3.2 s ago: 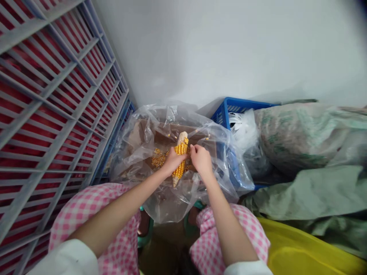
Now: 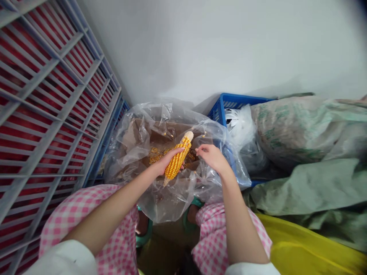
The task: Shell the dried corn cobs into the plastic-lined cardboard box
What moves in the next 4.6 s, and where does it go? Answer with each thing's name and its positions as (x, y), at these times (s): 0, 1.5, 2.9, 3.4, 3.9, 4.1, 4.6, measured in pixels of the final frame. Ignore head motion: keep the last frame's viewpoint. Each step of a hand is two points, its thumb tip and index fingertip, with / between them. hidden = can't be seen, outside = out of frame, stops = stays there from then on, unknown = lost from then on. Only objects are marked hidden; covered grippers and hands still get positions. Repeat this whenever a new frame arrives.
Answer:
small thin metal pick tool: (194, 150) (187, 142) (191, 146) (196, 150) (191, 145) stops
left hand: (183, 149)/(185, 158) (181, 145)/(180, 146) (176, 138)/(179, 146) (183, 146)/(180, 153) unknown
right hand: (197, 150)/(197, 157) (190, 145)/(188, 149) (196, 147)/(193, 151) (197, 150)/(195, 156) (193, 146)/(192, 152) (194, 146)/(193, 152) (196, 147)/(196, 153)

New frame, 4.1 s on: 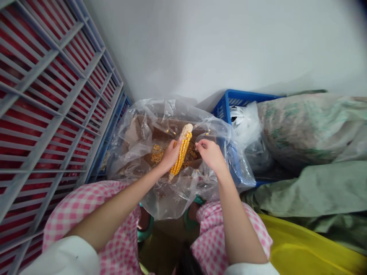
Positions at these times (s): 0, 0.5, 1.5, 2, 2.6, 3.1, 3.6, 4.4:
partly shelled yellow corn cob: (182, 150) (183, 152) (183, 155) (180, 157) (187, 156) (188, 158) (187, 157) (190, 161)
small thin metal pick tool: (194, 143) (197, 143) hidden hidden (203, 135) (205, 135) (201, 138) hidden
left hand: (181, 139)/(180, 148) (184, 141)/(181, 150) (184, 145)/(180, 152) (178, 142)/(179, 149) (188, 147)/(185, 153) (191, 149)/(187, 157) (185, 143)/(188, 150) (186, 144)/(196, 156)
right hand: (198, 144)/(197, 150) (200, 145)/(199, 152) (196, 146)/(193, 151) (188, 145)/(184, 148) (194, 134)/(199, 136) (197, 133)/(197, 146) (206, 130)/(194, 139) (210, 131)/(199, 142)

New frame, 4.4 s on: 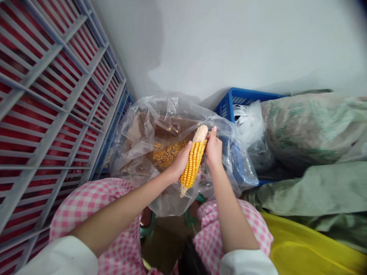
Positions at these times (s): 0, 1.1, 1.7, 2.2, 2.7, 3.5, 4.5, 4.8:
partly shelled yellow corn cob: (194, 160) (195, 150) (194, 152) (191, 153) (191, 153) (191, 149) (189, 158) (187, 159)
small thin metal pick tool: hidden hidden (210, 142) hidden hidden (209, 131) (204, 133) (202, 134)
left hand: (191, 142)/(200, 154) (194, 136)/(201, 143) (190, 134)/(204, 150) (191, 135)/(199, 144) (191, 135)/(200, 144) (188, 131)/(200, 142) (186, 136)/(198, 154) (185, 137)/(197, 155)
right hand: (215, 129)/(202, 140) (214, 131)/(206, 130) (215, 127)/(203, 136) (199, 133)/(199, 137) (200, 132)/(202, 138) (218, 129)/(209, 132) (198, 135)/(197, 145) (197, 136)/(195, 146)

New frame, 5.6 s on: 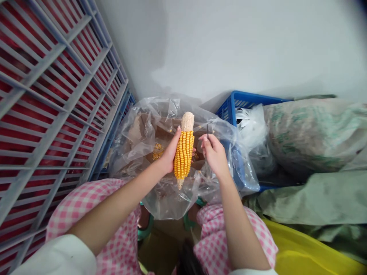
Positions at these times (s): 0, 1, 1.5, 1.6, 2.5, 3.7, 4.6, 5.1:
partly shelled yellow corn cob: (184, 150) (184, 156) (181, 158) (182, 156) (181, 151) (181, 151) (182, 154) (184, 154)
small thin metal pick tool: (208, 132) (197, 152) (194, 149) (193, 148) (192, 150) (194, 150) (192, 149) (198, 150)
left hand: (180, 129)/(194, 142) (189, 141)/(190, 152) (177, 137)/(190, 149) (178, 136)/(190, 149) (183, 137)/(180, 148) (180, 134)/(185, 145) (181, 136)/(188, 147) (181, 135)/(191, 147)
right hand: (206, 138)/(198, 137) (200, 153)/(200, 161) (194, 147)/(190, 153) (197, 145)/(195, 153) (193, 151)/(196, 159) (197, 150)/(199, 161) (194, 149)/(192, 160) (200, 150)/(202, 162)

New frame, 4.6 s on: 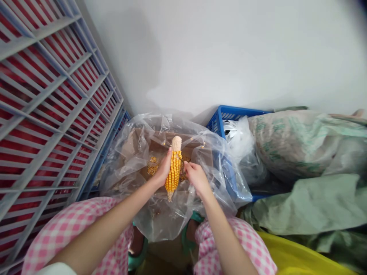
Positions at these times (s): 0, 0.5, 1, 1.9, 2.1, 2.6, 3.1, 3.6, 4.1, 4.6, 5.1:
small thin metal pick tool: (183, 161) (188, 162) (190, 165) (191, 164) (189, 164) (181, 156) (186, 157) (187, 161) stops
left hand: (172, 150)/(180, 160) (172, 148)/(182, 160) (172, 152)/(184, 167) (174, 149)/(184, 164) (174, 150)/(183, 164) (166, 152)/(174, 157) (168, 150)/(179, 159) (168, 148)/(180, 157) (170, 147)/(183, 160) (167, 146)/(183, 156) (168, 145)/(183, 157)
right hand: (185, 162)/(184, 172) (191, 162)/(193, 174) (191, 164)/(197, 175) (193, 164)/(200, 174) (190, 165)/(196, 173) (180, 157)/(179, 166) (188, 158)/(190, 169) (188, 162)/(193, 173) (189, 164)/(195, 175) stops

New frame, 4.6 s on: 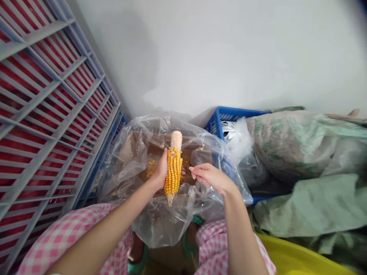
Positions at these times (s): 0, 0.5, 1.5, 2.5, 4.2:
partly shelled yellow corn cob: (174, 167) (174, 166) (168, 167) (172, 168) (167, 162)
small thin metal pick tool: (188, 167) (188, 166) (175, 167) hidden (178, 161)
left hand: (166, 150)/(182, 160) (167, 149)/(182, 161) (159, 153)/(171, 160) (168, 147)/(180, 160) (156, 148)/(173, 152)
right hand: (189, 168)/(196, 178) (190, 168)/(197, 178) (178, 167)/(175, 178) (193, 154)/(191, 159) (184, 162)/(179, 165)

